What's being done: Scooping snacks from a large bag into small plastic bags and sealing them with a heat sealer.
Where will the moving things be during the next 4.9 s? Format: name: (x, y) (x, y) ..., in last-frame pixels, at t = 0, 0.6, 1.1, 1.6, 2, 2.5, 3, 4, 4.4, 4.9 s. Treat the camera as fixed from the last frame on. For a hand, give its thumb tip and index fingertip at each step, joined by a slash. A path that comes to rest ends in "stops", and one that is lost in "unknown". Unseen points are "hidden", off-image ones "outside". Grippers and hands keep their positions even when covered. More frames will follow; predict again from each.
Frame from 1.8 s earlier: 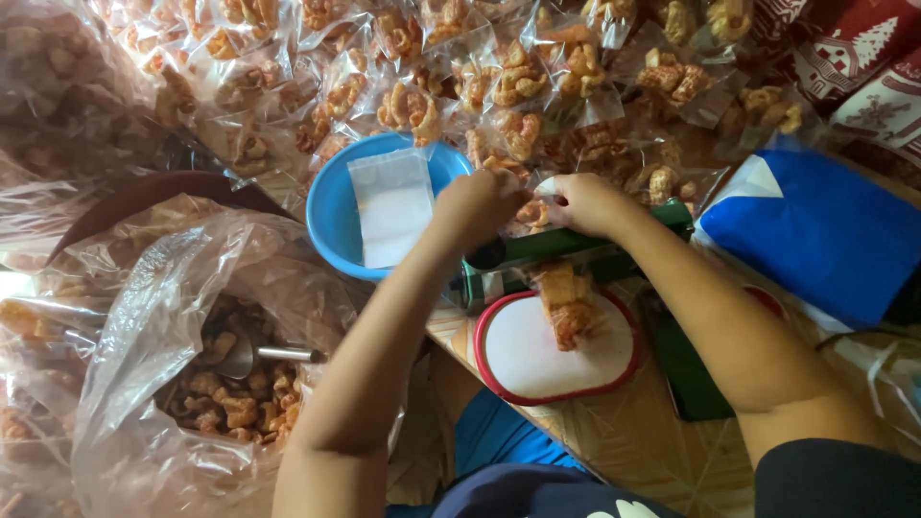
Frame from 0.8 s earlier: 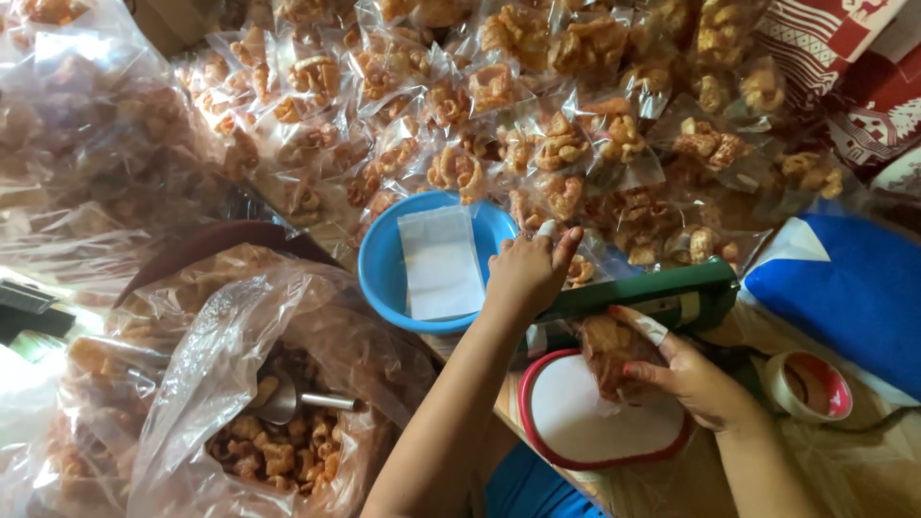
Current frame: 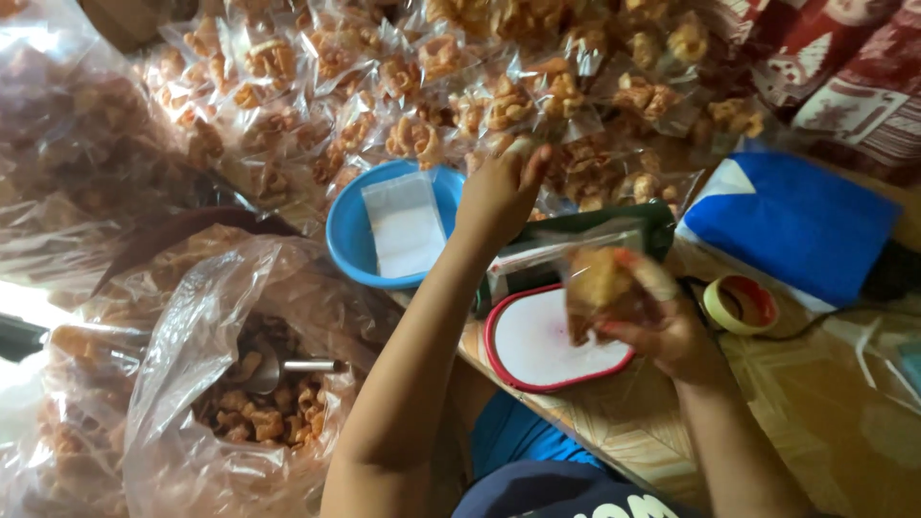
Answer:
small clear plastic snack bag: hidden hidden hidden hidden hidden hidden hidden (402, 220) (408, 228) (287, 385)
green heat sealer: (578, 250) (552, 251) stops
left hand: (550, 155)/(536, 162) (507, 271)/(485, 219) (500, 298)/(482, 240) (423, 285)/(392, 243) (273, 350)/(245, 327) (405, 280)/(391, 252) (456, 274)/(423, 244) (429, 237)/(406, 221) (393, 237)/(393, 205) (274, 377)/(263, 360)
right hand: (609, 331)/(630, 244) outside (689, 335)/(716, 288) (674, 354)/(701, 303) (663, 352)/(685, 306) (667, 354)/(692, 303) (665, 347)/(696, 297) (517, 409)/(504, 370) (518, 413)/(504, 377) (396, 413)/(382, 378)

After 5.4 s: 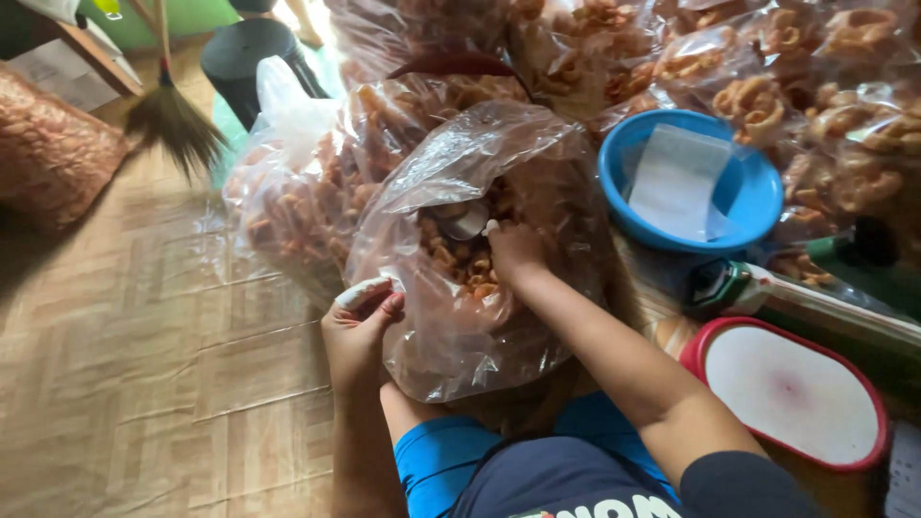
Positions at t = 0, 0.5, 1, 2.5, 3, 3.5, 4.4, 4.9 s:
small clear plastic snack bag: (414, 309) (412, 324) (419, 313) (453, 258) (486, 287) (464, 237) (485, 253) (479, 246)
metal scoop: (466, 220) (453, 213) (468, 259) (525, 213) (546, 206) (564, 194) (530, 226) (519, 226)
left hand: (401, 294)/(387, 281) (385, 312)/(377, 302) (395, 303)/(386, 289) (420, 254)/(441, 232) (456, 280)/(481, 255) (441, 244)/(451, 211) (491, 246)/(488, 221) (477, 246)/(476, 209)
right hand: (492, 267)/(497, 240) (486, 232)/(484, 216) (500, 267)/(493, 256) (564, 241)/(556, 218) (592, 238)/(583, 211) (612, 227)/(609, 202) (589, 231)/(583, 223) (559, 215)/(552, 209)

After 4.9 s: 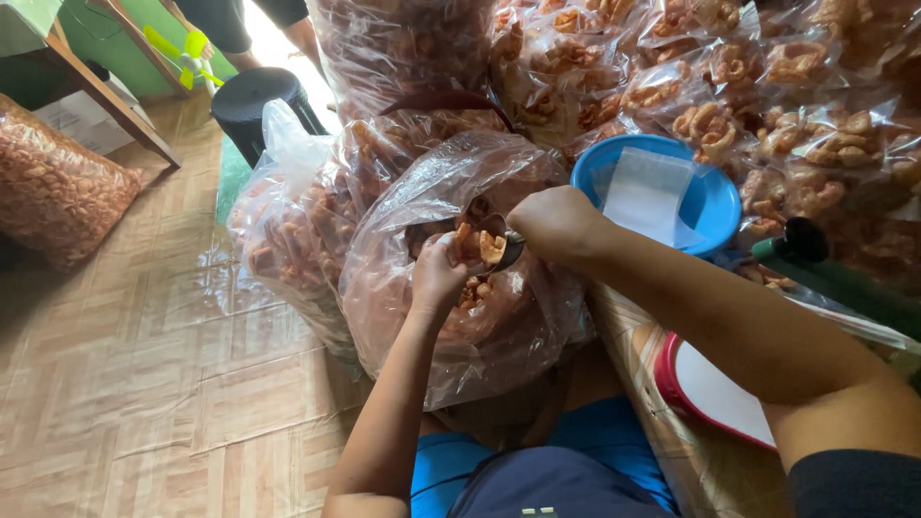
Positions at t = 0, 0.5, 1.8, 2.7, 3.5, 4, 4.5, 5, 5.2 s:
small clear plastic snack bag: (463, 266) (438, 258) (446, 253) (399, 288) (410, 290) (459, 265) (439, 268) (390, 284) (393, 281)
metal scoop: (497, 245) (491, 229) (469, 229) stops
left hand: (462, 266)/(460, 232) (424, 256)/(427, 236) (436, 233)/(403, 183) (396, 286)/(368, 259) (425, 296)/(393, 258) (470, 290)/(432, 241) (453, 284)/(425, 248) (410, 289)/(365, 260) (419, 293)/(373, 262)
right hand: (534, 234)/(528, 229) (522, 250)/(524, 237) (446, 223)/(430, 193) (448, 256)/(455, 257) (455, 252)/(459, 246) (488, 215)/(472, 165) (447, 235)/(456, 218) (459, 269)/(467, 272) (455, 265)/(463, 277)

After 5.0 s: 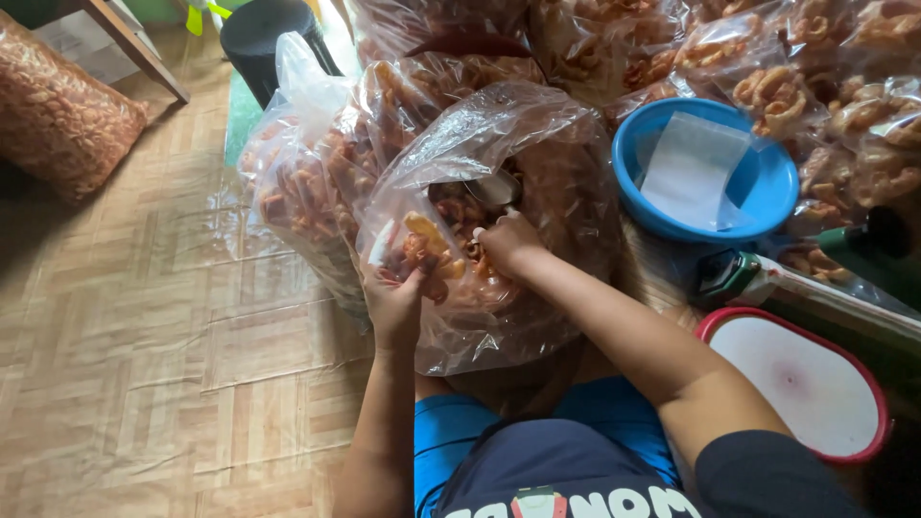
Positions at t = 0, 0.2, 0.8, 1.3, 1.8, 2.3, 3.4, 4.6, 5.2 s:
small clear plastic snack bag: (420, 252) (423, 249) (543, 255) (585, 278) (612, 244) (820, 297) outside (818, 383) (793, 359)
left hand: (441, 259)/(394, 225) (450, 263)/(402, 227) (530, 292)/(515, 219) (577, 316)/(583, 252) (620, 259)/(611, 198) (807, 337)/(806, 244) outside (800, 270)/(820, 275) (791, 251)/(800, 252)
right hand: (486, 239)/(493, 242) (483, 234)/(490, 247) (573, 207)/(555, 163) (597, 262)/(574, 244) (713, 221)/(747, 154) (871, 347)/(877, 267) outside (867, 303)/(841, 282) (858, 293)/(843, 278)

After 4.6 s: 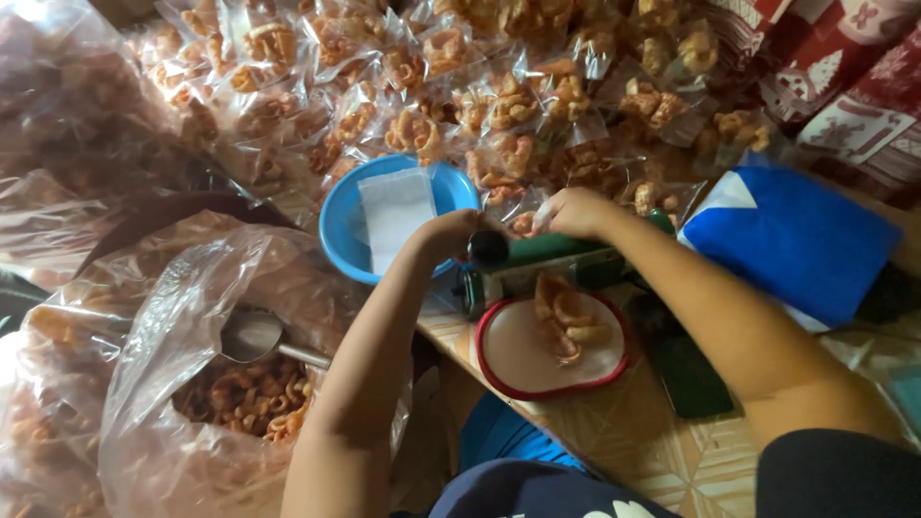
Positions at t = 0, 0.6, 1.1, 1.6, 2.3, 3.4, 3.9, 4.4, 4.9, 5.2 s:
small clear plastic snack bag: (564, 309) (541, 303) (541, 302) (540, 299) (524, 310) hidden hidden hidden hidden hidden
small clear plastic snack bag: hidden hidden hidden hidden hidden (374, 249) (370, 239) (362, 254) (198, 406) (166, 481)
green heat sealer: (568, 262) (568, 262) (552, 250) (561, 246) (549, 259) (506, 272) stops
left hand: (493, 245)/(506, 239) (484, 230)/(491, 226) (523, 197)/(491, 192) (518, 186)/(488, 187) (512, 179)/(487, 195) (418, 279)/(417, 278) (388, 271)/(385, 230) (358, 280)/(340, 248) (170, 409)/(144, 390) (107, 495)/(73, 489)
right hand: (551, 229)/(531, 225) (540, 229)/(526, 225) (558, 208)/(556, 186) (552, 314)/(547, 270) (533, 323)/(526, 279) unknown

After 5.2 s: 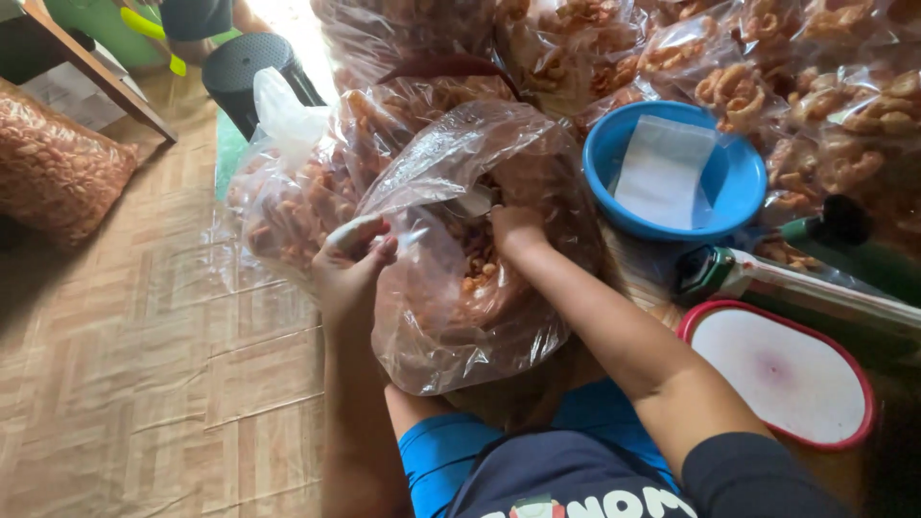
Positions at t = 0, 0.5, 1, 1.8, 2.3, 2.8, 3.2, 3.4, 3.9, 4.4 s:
small clear plastic snack bag: (422, 259) (414, 278) (389, 293) (391, 293) (397, 278) (411, 263) (416, 239) (445, 225) (487, 245) (485, 249)
metal scoop: (476, 201) (469, 207) (455, 241) (451, 264) (448, 215) (491, 217) (528, 211) (535, 200) (538, 209) (511, 221)
left hand: (397, 240)/(379, 221) (386, 267)/(380, 249) (357, 277)/(348, 263) (367, 268)/(354, 259) (347, 277)/(349, 259) (387, 264)/(381, 237) (396, 239)/(384, 193) (435, 231)/(430, 187) (497, 242)/(482, 209) (480, 241)/(477, 206)
right hand: (503, 228)/(504, 223) (486, 207)/(488, 209) (482, 234)/(480, 233) (481, 271)/(466, 265) (484, 241)/(477, 223) (537, 237)/(533, 217) (566, 247)/(562, 218) (580, 241)/(577, 212) (613, 212)/(616, 206) (569, 220)/(560, 217)

